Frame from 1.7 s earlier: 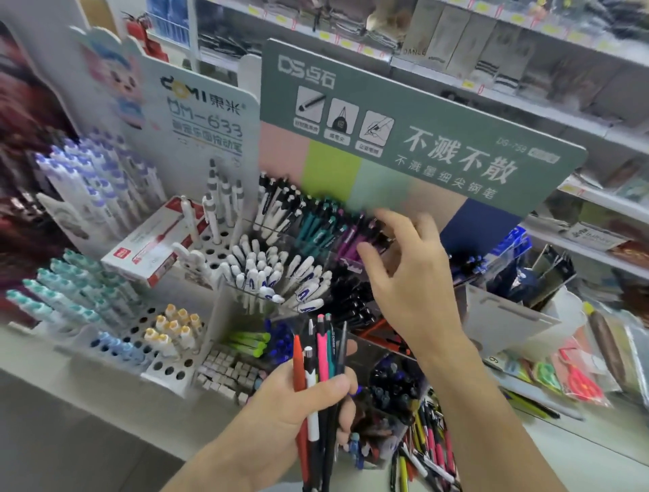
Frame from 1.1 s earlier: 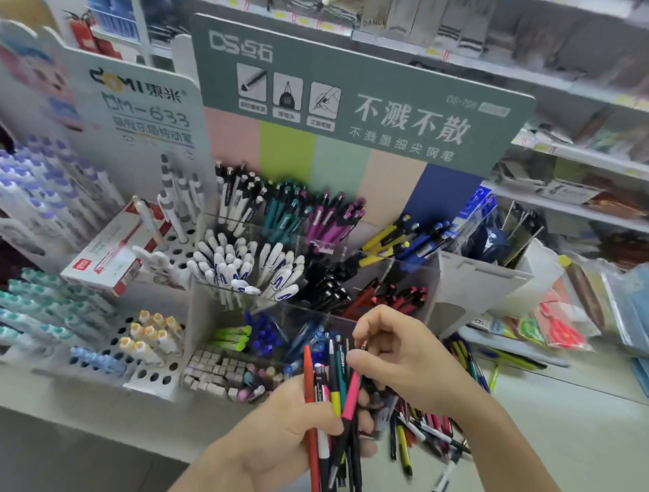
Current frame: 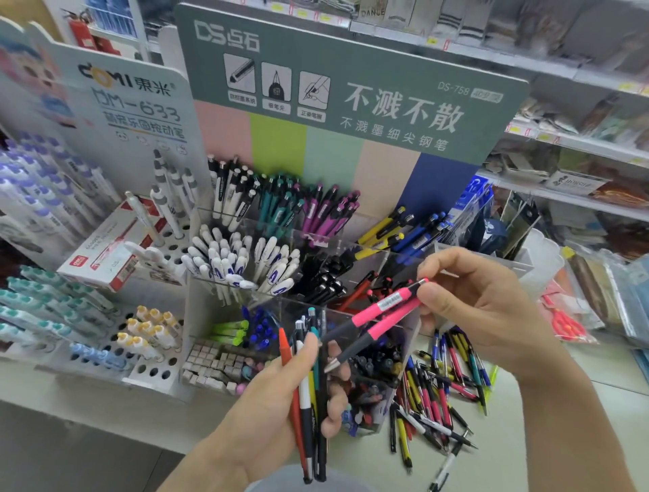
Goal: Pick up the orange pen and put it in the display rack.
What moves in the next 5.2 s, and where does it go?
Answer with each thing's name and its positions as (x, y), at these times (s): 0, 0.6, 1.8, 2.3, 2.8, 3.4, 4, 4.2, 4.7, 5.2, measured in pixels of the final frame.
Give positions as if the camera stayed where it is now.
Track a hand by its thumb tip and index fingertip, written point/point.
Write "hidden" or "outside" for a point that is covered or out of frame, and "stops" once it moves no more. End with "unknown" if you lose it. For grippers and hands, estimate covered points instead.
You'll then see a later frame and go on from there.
pair of pink and black pens: (381, 318) (443, 295) (395, 303) hidden hidden hidden hidden hidden hidden hidden
orange pen: (293, 398) (295, 383) (306, 394) (299, 399) (300, 397) (316, 423) (354, 330) (329, 357) (350, 373) (354, 299)
dark brown pen: (322, 396) (317, 388) (328, 390) (320, 392) (322, 393) (334, 447) (297, 404) (302, 391) (312, 384) (333, 387)
teal and black pen: (315, 365) hidden hidden hidden hidden hidden (292, 368) (298, 359) (320, 358) (323, 361)
yellow and black pen: (312, 391) hidden hidden hidden hidden hidden hidden hidden hidden (320, 406)
white pen with black grip: (304, 391) (305, 378) (316, 383) (307, 387) (308, 387) (329, 419) (286, 388) (291, 380) (303, 380) (315, 386)
left hand: (329, 331)/(347, 356) (334, 354)/(339, 341) (345, 360)/(348, 350) (336, 364)/(341, 352) (336, 371)/(340, 346) (369, 405)/(362, 408) (322, 354)/(329, 376) (335, 354)/(341, 370) (354, 366)/(351, 387) (347, 368)/(351, 353)
right hand: (428, 289)/(422, 281) (501, 295)/(503, 282) (392, 312)/(395, 284) (365, 287)/(373, 274) (374, 307)/(370, 298) (331, 366)/(323, 343) (384, 362)/(405, 369) (339, 411)/(353, 414) (368, 322)/(371, 308) (369, 296)/(372, 288)

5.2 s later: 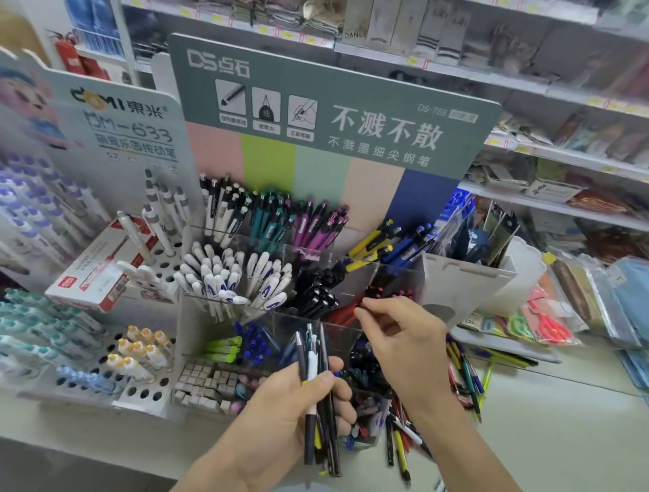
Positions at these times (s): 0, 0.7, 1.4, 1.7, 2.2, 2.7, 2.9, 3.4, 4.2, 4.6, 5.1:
dark brown pen: (329, 401) (326, 384) (337, 329) (366, 292) (318, 269) hidden hidden hidden hidden hidden hidden
teal and black pen: (318, 375) (312, 369) (287, 363) (272, 363) (264, 370) (280, 379) (290, 387) (270, 347) (258, 219) hidden hidden
yellow and black pen: (316, 421) (314, 401) (287, 399) (271, 390) (259, 404) (257, 424) (258, 428) (201, 400) (167, 350) (181, 330) (215, 324)
white pen with black grip: (311, 401) (303, 396) (277, 384) (257, 388) (245, 407) (247, 423) (245, 433) (191, 415) (162, 386) (176, 368) (192, 354)
left hand: (342, 381)/(346, 366) (323, 371)/(331, 357) (294, 350)/(303, 338) (280, 356)/(290, 332) (271, 371)/(287, 343) (283, 387)/(303, 372) (288, 400)/(313, 379) (225, 368)/(239, 363) (192, 396)/(220, 344) (206, 357)/(229, 318) (231, 328)/(255, 332)
right hand: (362, 308)/(364, 300) (324, 418)/(343, 374) (355, 373)/(350, 353) (382, 297)/(403, 277) (336, 254)/(356, 235) (289, 325)/(288, 304) (302, 338)/(301, 318) (311, 339)/(318, 323) (275, 235)/(269, 180) (244, 218)/(265, 208) (212, 388)/(226, 315)

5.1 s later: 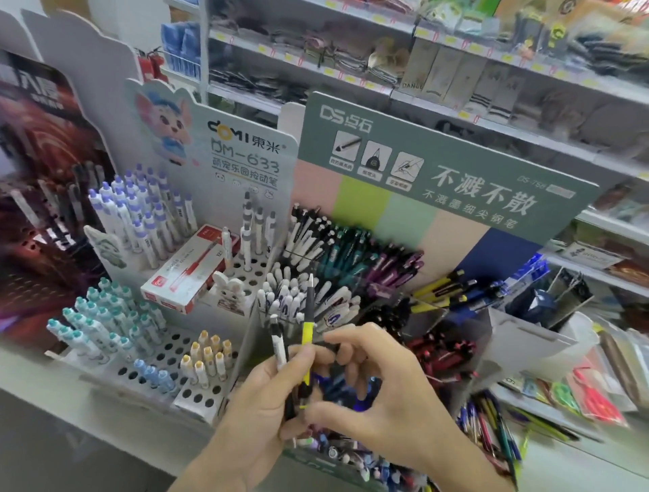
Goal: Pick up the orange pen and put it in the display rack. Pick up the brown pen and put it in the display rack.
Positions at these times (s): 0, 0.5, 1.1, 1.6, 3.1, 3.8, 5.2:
yellow and black pen: (307, 345) (361, 335) (463, 278) (439, 295) hidden hidden hidden
white pen with black grip: (282, 370) (342, 367) (421, 323) (313, 247) (294, 241) hidden hidden
left hand: (324, 351)/(334, 357) (389, 358)/(393, 349) (418, 331)/(434, 332) (329, 260)/(325, 250) (312, 252)/(285, 218) (303, 244)/(290, 200) (348, 266)/(349, 264)
right hand: (305, 406)/(320, 339) (385, 390)/(396, 380) (484, 269)/(495, 265) (451, 281)/(453, 277) (327, 211)/(334, 211) (307, 232)/(323, 209) (417, 278)/(422, 275)

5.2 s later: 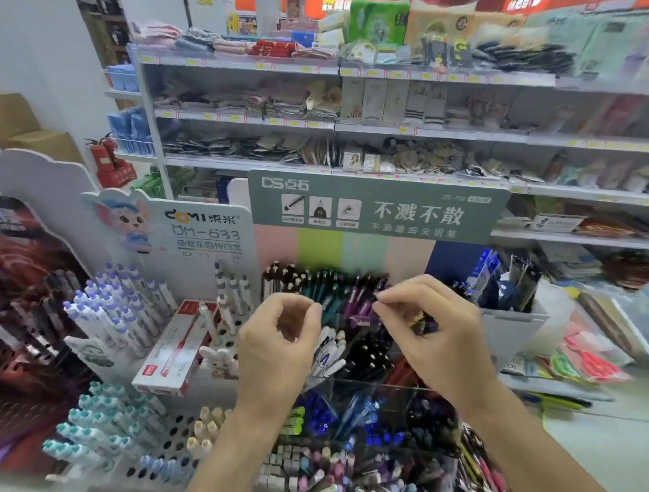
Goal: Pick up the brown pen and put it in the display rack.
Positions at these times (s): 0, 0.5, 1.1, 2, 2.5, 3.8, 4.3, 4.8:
bunch of assorted pens: hidden (481, 449) (481, 449) (496, 454) (498, 447) (489, 453) (501, 469) (528, 481)
teal and black pen: hidden hidden (521, 424) (521, 424) (521, 424) (510, 437) (542, 438) (546, 436)
blue and black pen: hidden hidden (453, 417) (453, 417) (453, 417) hidden hidden (512, 435)
left hand: (317, 308)/(316, 307) (557, 486)/(559, 480) (506, 470)/(478, 441) (532, 458)/(505, 421) (522, 455)/(501, 422) (518, 470)/(476, 437) (497, 458)/(495, 469) (539, 449)/(546, 481)
right hand: (379, 304)/(381, 300) (572, 463)/(586, 456) (542, 410)/(555, 403) (575, 429)/(566, 428) (540, 475)/(543, 436) (527, 467)/(535, 466) (563, 480)/(560, 485) (572, 480)/(565, 485)

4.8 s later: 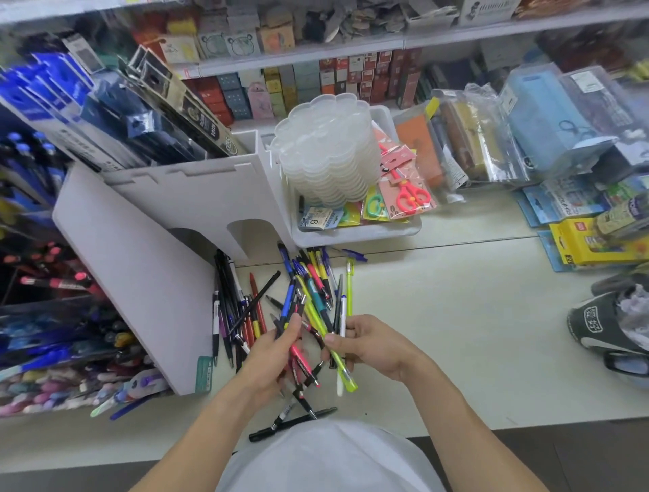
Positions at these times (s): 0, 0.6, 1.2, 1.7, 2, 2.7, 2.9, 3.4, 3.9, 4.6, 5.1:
bunch of assorted pens: (309, 340) (297, 367) (301, 378) (309, 384) (309, 383) (291, 383) (286, 382) (292, 387) (291, 405) (206, 387) outside
teal and black pen: (317, 299) (303, 320) (306, 333) hidden hidden hidden hidden hidden (304, 386) (245, 364) (32, 433)
blue and black pen: (287, 304) (289, 313) (290, 338) (275, 343) (281, 348) (270, 322) (275, 294) (313, 356) (312, 392) (247, 375) (5, 455)
white pen with blue accents: (342, 350) (310, 374) (314, 390) (310, 394) (307, 396) (302, 401) (297, 397) (303, 407) (275, 416) (214, 436) outside
left hand: (302, 316)/(310, 342) (317, 337)/(320, 341) (331, 381)/(327, 377) (334, 377)/(329, 381) (336, 381)/(329, 381) (315, 369)/(304, 360) (311, 367)/(305, 369) (314, 362)/(324, 378) (317, 406)/(325, 400) (236, 390)/(254, 404) outside/(30, 462)
right hand: (325, 339)/(322, 343) (310, 365)/(310, 367) (288, 333)/(296, 289) (287, 355)/(289, 306) (288, 335)/(292, 316) (262, 332)/(286, 331) (270, 302)/(279, 313) (297, 388)/(315, 394) (297, 364)/(292, 334) (262, 337)/(252, 312) (30, 386)/(66, 359)

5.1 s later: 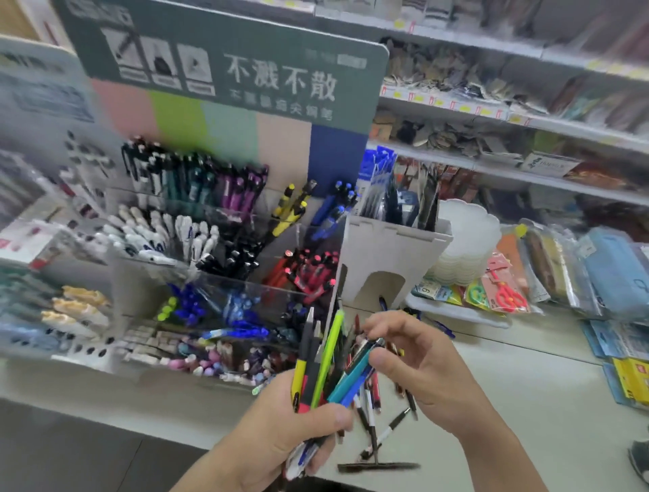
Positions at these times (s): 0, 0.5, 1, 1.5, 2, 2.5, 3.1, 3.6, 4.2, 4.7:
bunch of assorted pens: (314, 385) (94, 333) (50, 305) (68, 290) (134, 312) (158, 315) (184, 311) (202, 313) (202, 351) (140, 306)
teal and black pen: (345, 385) (217, 192) (175, 183) (182, 187) hidden hidden hidden hidden hidden hidden
blue and black pen: (351, 394) (133, 310) (82, 287) (102, 268) (179, 303) (352, 207) (314, 214) stops
white pen with blue accents: (309, 441) (104, 345) (60, 315) (84, 296) (143, 331) (170, 323) (200, 314) (221, 327) (263, 324) (215, 355)
left hand: (360, 425)/(362, 404) (126, 324)/(139, 350) (66, 301)/(101, 326) (88, 282)/(126, 307) (149, 316)/(183, 328) (175, 321)/(216, 319) (213, 290)/(232, 303) (228, 301)/(240, 328) (236, 356)/(253, 355) (169, 298)/(192, 314)
right hand: (369, 352)/(372, 341) (248, 180)/(255, 169) (181, 160)/(196, 150) (176, 172)/(187, 158) (192, 284)/(220, 262) (385, 213)/(424, 208) (323, 228)/(337, 184) (236, 287)/(235, 292) (275, 296)/(295, 268) (218, 372)/(218, 356)

